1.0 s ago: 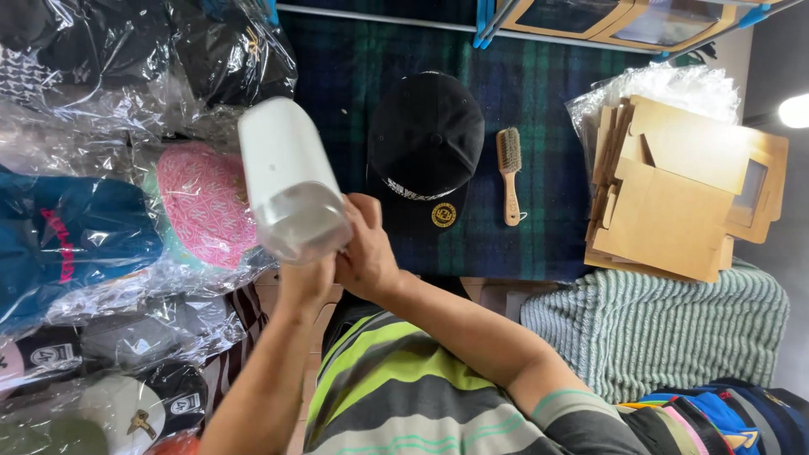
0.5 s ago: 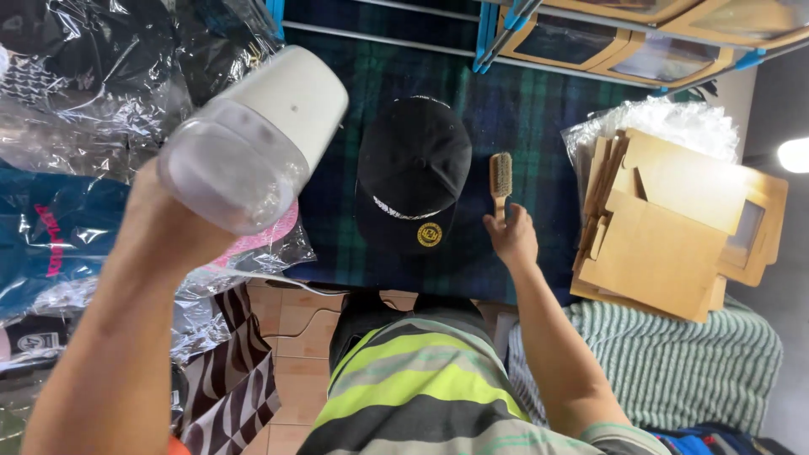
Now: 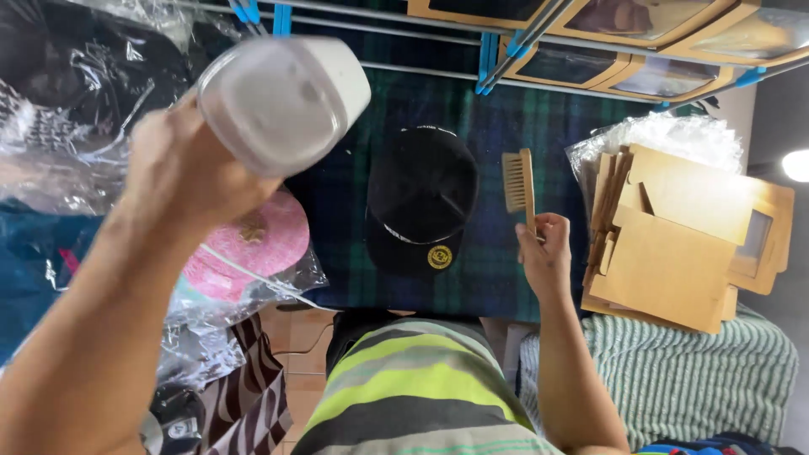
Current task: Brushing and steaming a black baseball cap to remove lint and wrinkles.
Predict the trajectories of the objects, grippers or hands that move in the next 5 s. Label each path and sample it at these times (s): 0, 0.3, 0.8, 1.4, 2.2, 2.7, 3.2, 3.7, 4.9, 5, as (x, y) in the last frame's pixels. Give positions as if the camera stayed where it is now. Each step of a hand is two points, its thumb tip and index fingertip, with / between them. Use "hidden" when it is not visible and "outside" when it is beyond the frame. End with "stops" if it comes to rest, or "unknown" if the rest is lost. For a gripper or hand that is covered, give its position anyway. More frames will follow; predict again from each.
white handheld garment steamer: (284, 106) (328, 159) (435, 156) (517, 93) (473, 132) (534, 133) (525, 112) (497, 142) (544, 100) (507, 83)
wooden bristle brush: (523, 193) (439, 203) (493, 166) (495, 211) (506, 175) (505, 212) (472, 211) (498, 217) (468, 228) (476, 198)
left hand: (288, 157)/(256, 72) (293, 206)/(309, 138) (411, 192)/(392, 155) (502, 101)/(494, 85) (429, 163)/(413, 136) (516, 146)/(509, 124) (503, 121)/(498, 101) (448, 167)/(435, 132) (498, 129)/(484, 114) (464, 109)/(448, 92)
right hand: (520, 228)/(534, 226) (475, 234)/(473, 220) (503, 191)/(502, 188) (515, 253)/(518, 236) (505, 205)/(505, 191) (512, 243)/(510, 228) (487, 254)/(490, 232) (492, 242)/(495, 227) (475, 271)/(486, 245) (471, 240)/(481, 217)

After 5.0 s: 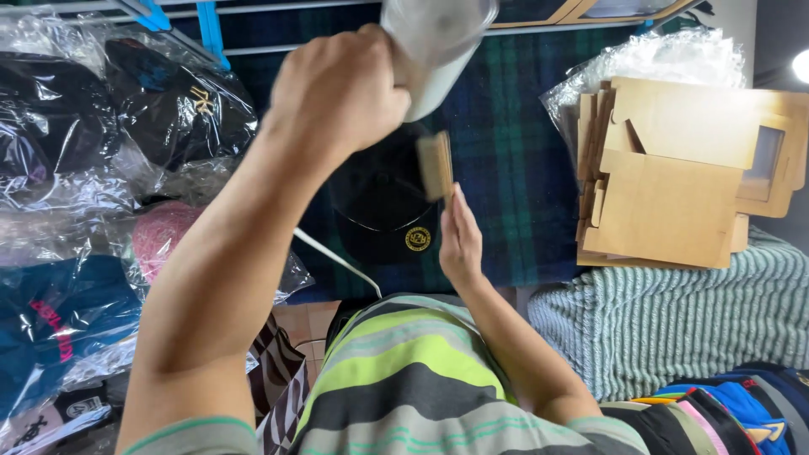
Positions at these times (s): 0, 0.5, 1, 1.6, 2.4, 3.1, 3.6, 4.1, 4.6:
white handheld garment steamer: (432, 48) (403, 109) (530, 152) (392, 26) (437, 93) (383, 98) (431, 71) (258, 63) (303, 129)
wooden bristle brush: (441, 173) (467, 136) (464, 154) (459, 181) (475, 155) (490, 148) (489, 145) (402, 137) (476, 90)
left hand: (391, 87)/(371, 71) (368, 160)/(337, 136) (478, 170)/(487, 163) (376, 84)/(359, 73) (390, 122)/(385, 123) (346, 143)/(331, 126) (395, 117)/(381, 94) (264, 119)/(248, 103) (297, 182)/(275, 167)
right hand: (446, 217)/(453, 191) (469, 171)/(472, 150) (494, 226)/(497, 215) (481, 215)/(481, 192) (484, 171)/(483, 160) (506, 178)/(506, 164) (503, 172)/(503, 156) (450, 150)/(438, 135) (466, 136)/(474, 147)

